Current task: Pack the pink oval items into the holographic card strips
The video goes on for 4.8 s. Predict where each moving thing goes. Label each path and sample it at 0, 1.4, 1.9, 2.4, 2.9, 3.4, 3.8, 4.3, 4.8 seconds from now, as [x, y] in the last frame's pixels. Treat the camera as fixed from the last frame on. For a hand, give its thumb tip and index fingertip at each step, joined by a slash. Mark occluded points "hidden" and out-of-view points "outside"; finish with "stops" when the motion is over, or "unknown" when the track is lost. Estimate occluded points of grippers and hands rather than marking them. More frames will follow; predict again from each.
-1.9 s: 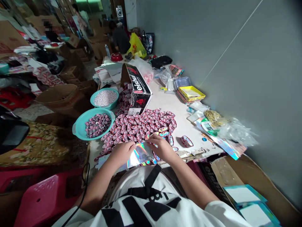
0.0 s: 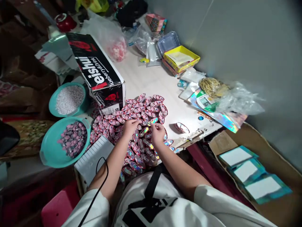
holographic sticker sheet: [94, 161] [94, 161] [94, 161] [94, 161] [99, 158] [94, 162] [91, 164] outside [123, 213]
left hand: [139, 121]/[140, 123] [139, 118]/[138, 116] [140, 119]/[138, 117] [138, 118]/[135, 115] [99, 132]/[98, 127] [97, 158]/[96, 155] [109, 165]/[107, 156] [88, 188]/[94, 175] [118, 197]/[122, 174]
right hand: [151, 122]/[149, 126] [146, 122]/[146, 124] [146, 123]/[146, 125] [148, 124]/[153, 120] [169, 132]/[168, 130] [149, 142]/[148, 142] [147, 157]/[146, 158] [124, 187]/[127, 173] [124, 182]/[125, 173]

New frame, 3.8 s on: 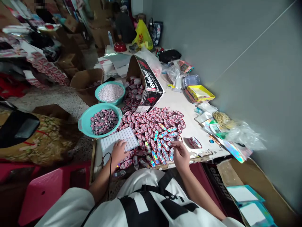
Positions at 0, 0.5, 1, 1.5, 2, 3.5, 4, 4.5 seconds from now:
holographic sticker sheet: [119, 142] [157, 154] [181, 151] [187, 152] [175, 165] [160, 136] stops
small holographic sticker strip: hidden hidden hidden hidden hidden [196, 133] [185, 132] [180, 127]
left hand: [127, 151]/[127, 144] [144, 141]/[143, 139] [168, 150]/[163, 144] [172, 152]/[170, 156] [165, 154]/[166, 143] [187, 133]/[181, 128] [182, 126]/[182, 126] [180, 125]/[181, 122]
right hand: [174, 146]/[173, 147] [166, 151]/[165, 146] [170, 145]/[167, 143] [185, 140]/[184, 136] [181, 144]/[174, 140] [200, 133]/[199, 135] [192, 133]/[189, 135] [181, 132]/[179, 133]

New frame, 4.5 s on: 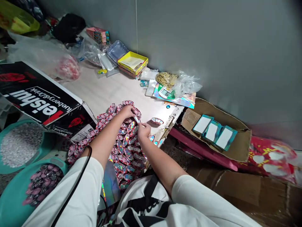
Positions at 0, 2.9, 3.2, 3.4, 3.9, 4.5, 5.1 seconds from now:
holographic sticker sheet: [109, 183] [118, 191] [119, 190] [116, 188] [117, 192] [117, 187] [123, 201]
pink oval item: hidden [136, 115] [145, 117] stops
left hand: [135, 117]/[135, 112] [114, 187]/[113, 181] [112, 186]/[101, 183] [110, 185]/[102, 183] [115, 182]/[110, 173] [123, 187]/[120, 178] [120, 187]/[121, 176]
right hand: [140, 123]/[139, 124] [140, 117]/[138, 114] [151, 118]/[144, 115] [146, 130]/[139, 127] [121, 164]/[114, 160] [128, 176]/[120, 170] [126, 176]/[117, 177]

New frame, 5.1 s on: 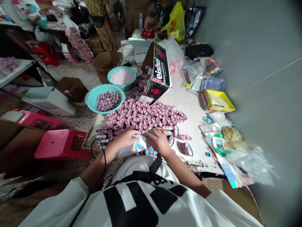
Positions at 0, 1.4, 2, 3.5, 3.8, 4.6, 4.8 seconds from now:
holographic sticker sheet: [132, 145] [140, 139] [140, 139] [140, 139] [140, 139] [145, 135] [148, 131]
small holographic sticker strip: hidden [193, 140] [186, 135] stops
left hand: [139, 138]/[142, 136] [186, 139]/[186, 139] [179, 136]/[177, 132] [179, 134]/[180, 135] [179, 133]/[181, 134] [146, 137]/[147, 139] [150, 138]/[148, 143]
right hand: [148, 138]/[144, 132] [198, 141]/[195, 142] [192, 137]/[189, 139] [188, 138]/[186, 136] [189, 137]/[187, 136] [181, 133]/[174, 130] [171, 139]/[163, 135]

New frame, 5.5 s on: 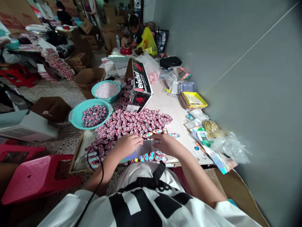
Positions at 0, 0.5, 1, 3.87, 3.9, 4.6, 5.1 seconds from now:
holographic sticker sheet: [139, 150] [139, 155] [141, 147] [120, 132] stops
small holographic sticker strip: hidden hidden hidden hidden hidden [182, 126] [187, 130]
left hand: [141, 144]/[143, 143] [147, 145]/[145, 150] unknown
right hand: [154, 144]/[147, 139] [154, 150]/[150, 146] [156, 162]/[157, 162] [169, 119]/[171, 119] [169, 120]/[171, 120] [183, 126]/[185, 126] [192, 130]/[190, 133]

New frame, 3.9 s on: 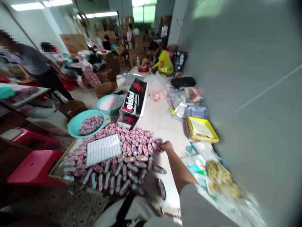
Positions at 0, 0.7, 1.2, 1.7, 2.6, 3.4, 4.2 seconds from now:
small holographic sticker strip: hidden [172, 161] [174, 171] [175, 168] [169, 165] stops
pink oval item: [159, 170] [159, 170] hidden hidden [166, 167] stops
right hand: [162, 149]/[163, 149] [174, 161]/[177, 163] [176, 174]/[175, 176] [176, 170]/[174, 173] [172, 170]/[171, 172] [173, 172]/[171, 172] [172, 174]/[169, 169]

